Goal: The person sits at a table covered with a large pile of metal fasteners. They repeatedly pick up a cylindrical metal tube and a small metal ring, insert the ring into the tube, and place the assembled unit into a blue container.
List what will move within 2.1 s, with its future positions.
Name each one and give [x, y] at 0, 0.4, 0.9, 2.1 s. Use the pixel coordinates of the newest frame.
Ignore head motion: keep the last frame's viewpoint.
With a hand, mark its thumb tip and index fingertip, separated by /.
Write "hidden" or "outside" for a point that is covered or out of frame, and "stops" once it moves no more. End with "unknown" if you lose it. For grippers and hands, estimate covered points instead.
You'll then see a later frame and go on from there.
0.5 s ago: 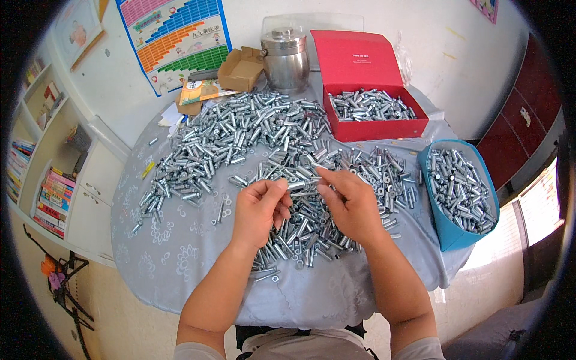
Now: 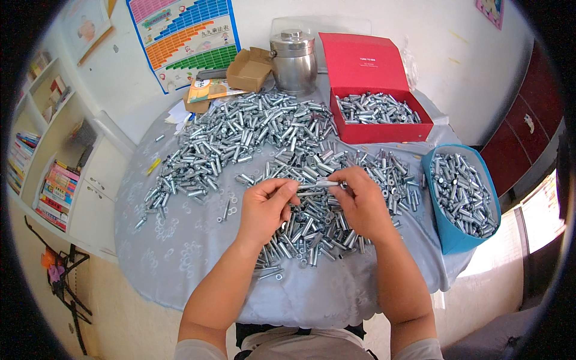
left hand: [296, 187]/[300, 185] [235, 178]/[242, 170] [239, 173]/[237, 168] [297, 195]/[300, 189]

